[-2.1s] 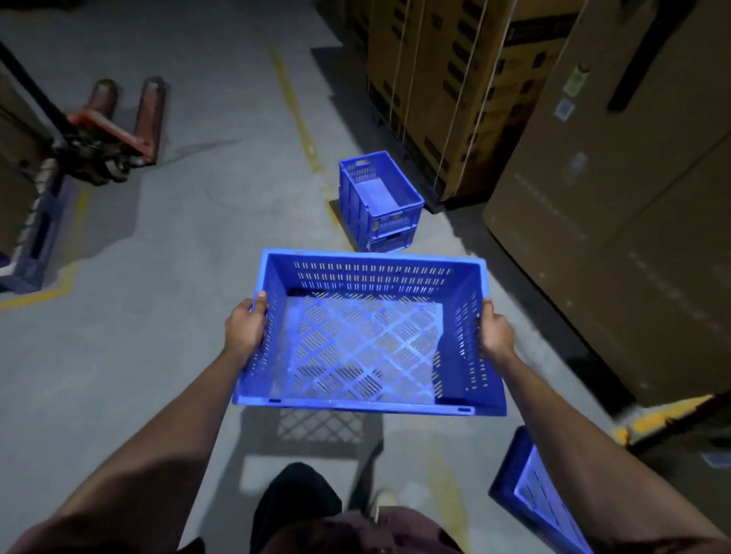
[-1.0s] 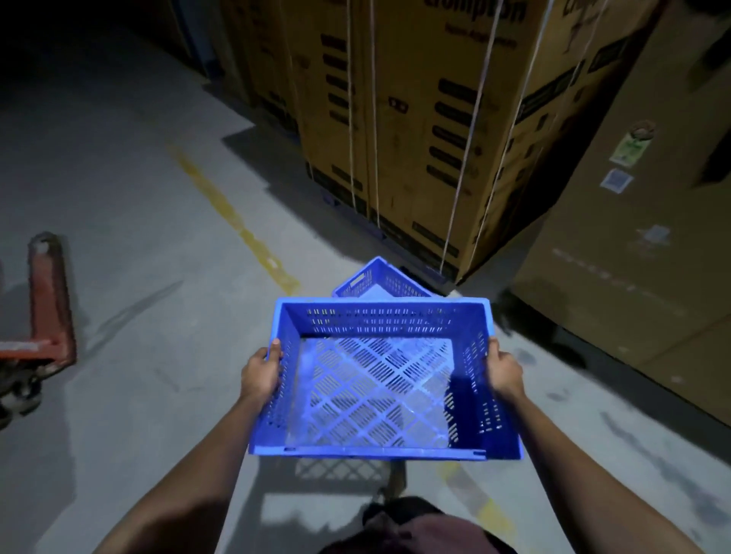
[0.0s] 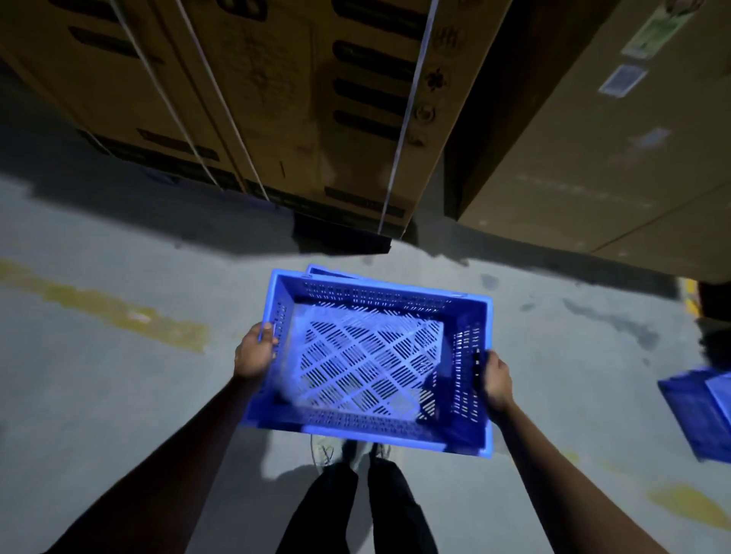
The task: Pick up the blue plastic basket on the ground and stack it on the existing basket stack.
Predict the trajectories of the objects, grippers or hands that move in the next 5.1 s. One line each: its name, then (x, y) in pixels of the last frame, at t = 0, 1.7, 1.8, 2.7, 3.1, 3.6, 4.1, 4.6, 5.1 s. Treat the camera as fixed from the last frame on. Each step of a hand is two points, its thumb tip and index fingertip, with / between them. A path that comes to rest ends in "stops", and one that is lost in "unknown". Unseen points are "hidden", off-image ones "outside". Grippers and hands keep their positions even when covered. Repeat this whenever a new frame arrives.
blue plastic basket: (371, 363) (373, 332) (373, 333) (373, 338) (378, 331) (368, 329) (366, 336) (374, 335) (371, 329)
left hand: (266, 324)/(273, 332) (308, 281)/(306, 283) (311, 277)/(309, 283) (309, 282)/(308, 284) (303, 279)/(307, 285) (298, 278)/(301, 283) (300, 285)/(295, 291) (311, 280)/(312, 284) (308, 279)/(306, 282)
right hand: (485, 355)/(470, 365) (472, 308)/(457, 321) unknown

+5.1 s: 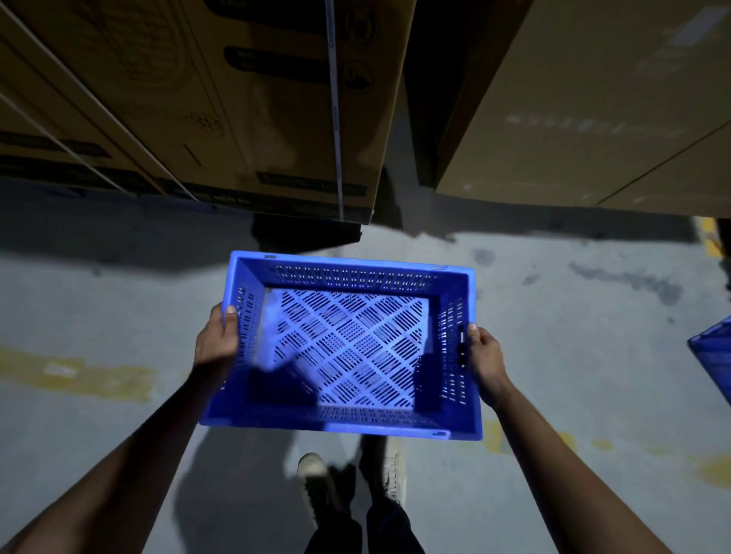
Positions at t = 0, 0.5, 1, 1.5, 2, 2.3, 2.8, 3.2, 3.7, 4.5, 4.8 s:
blue plastic basket: (347, 346) (351, 347) (393, 353) stops
blue plastic basket: (715, 354) (715, 354) (715, 354) (715, 354) (715, 354) (715, 354) (715, 354) (715, 354) (715, 354) (715, 354) outside
left hand: (232, 310)/(234, 312) (249, 337)/(223, 305) (261, 468)/(214, 358) outside/(631, 480) outside outside outside outside outside outside outside
right hand: (473, 324)/(458, 336) (444, 346)/(480, 329) (391, 523)/(518, 382) outside unknown

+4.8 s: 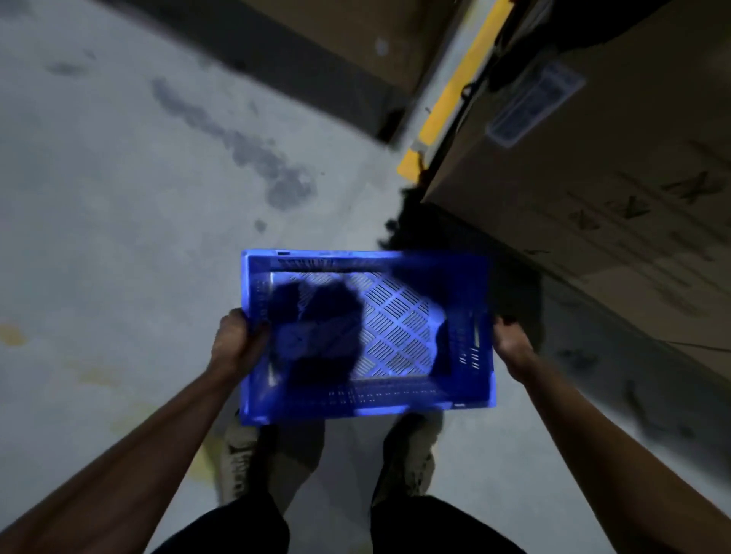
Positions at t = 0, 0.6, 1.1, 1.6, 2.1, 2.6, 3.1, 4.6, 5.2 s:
blue plastic basket: (368, 334) (352, 350) hidden hidden hidden hidden hidden hidden hidden
left hand: (265, 326)/(247, 332) (140, 313)/(152, 348) unknown
right hand: (487, 317)/(488, 341) (559, 292)/(531, 335) unknown

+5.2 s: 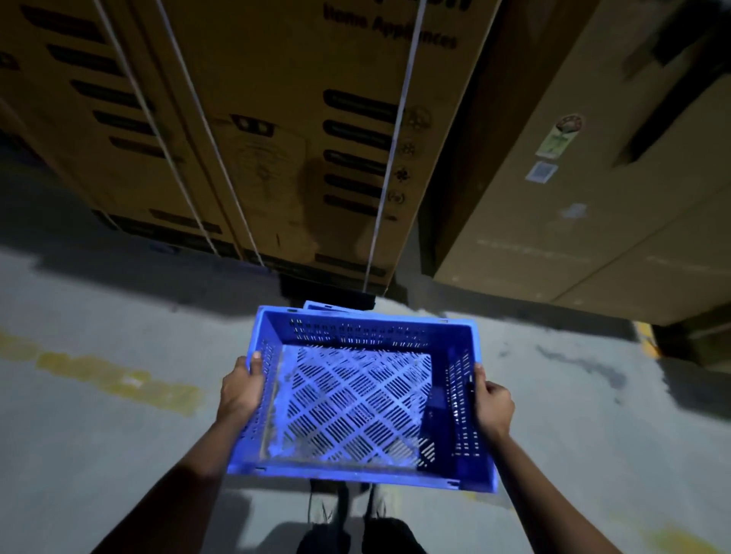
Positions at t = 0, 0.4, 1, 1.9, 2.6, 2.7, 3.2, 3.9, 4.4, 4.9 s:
blue plastic basket: (363, 397) (369, 367) (378, 361) (366, 357) (377, 359) (376, 357) stops
left hand: (256, 353)/(253, 369) (285, 315)/(282, 328) (299, 306)/(294, 320) (290, 303)/(289, 316) (294, 313)/(291, 319) (288, 317)/(288, 317) (297, 302)/(293, 314) (303, 302)/(298, 315) (295, 305)/(290, 319) (297, 323)/(283, 307)
right hand: (480, 366)/(481, 405) (472, 344)/(471, 375) (480, 336)/(473, 367) (470, 331)/(460, 351) (480, 330)/(471, 357) (478, 329)/(470, 354) (476, 330)/(468, 349) (480, 336)/(475, 356) (472, 333)/(466, 357) (460, 343)/(477, 356)

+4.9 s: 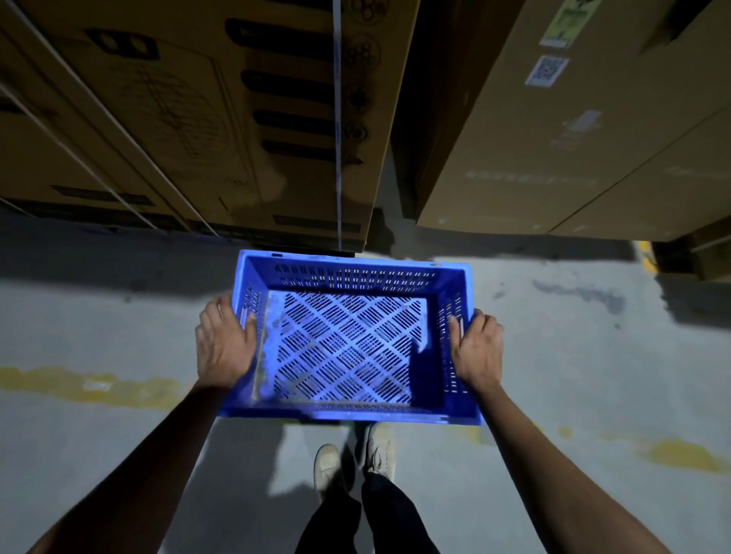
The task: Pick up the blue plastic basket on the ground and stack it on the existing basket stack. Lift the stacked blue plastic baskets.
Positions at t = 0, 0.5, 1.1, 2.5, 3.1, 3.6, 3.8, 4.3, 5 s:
blue plastic basket: (352, 339) (349, 311) stops
left hand: (250, 322)/(228, 304) (293, 394)/(274, 352) outside (298, 460)/(280, 438) (282, 423)/(256, 411) (278, 425)/(256, 414) (276, 423)/(255, 410) (290, 417)/(271, 405) (295, 412)/(276, 401)
right hand: (456, 317)/(477, 327) (409, 404)/(457, 359) outside/(493, 542) (402, 452)/(437, 424) (415, 420)/(426, 411) (429, 413)/(428, 409) (416, 412)/(429, 402) (391, 415)/(407, 401) (393, 409)/(404, 401)

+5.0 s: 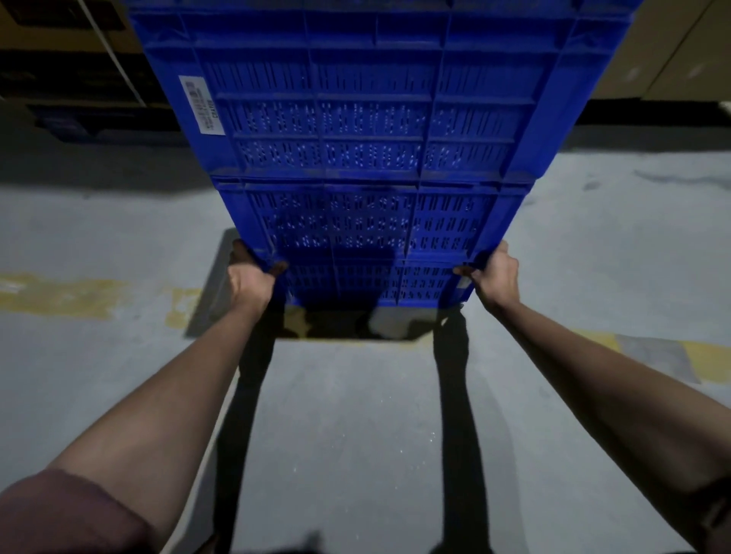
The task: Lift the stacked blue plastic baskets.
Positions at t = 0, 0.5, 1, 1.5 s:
left hand: (289, 267)/(256, 246) (277, 262)/(249, 243) (259, 215)/(203, 196) (226, 120)/(185, 111)
right hand: (466, 267)/(485, 250) (466, 270)/(480, 252) (469, 212)/(509, 187) (530, 130)/(563, 102)

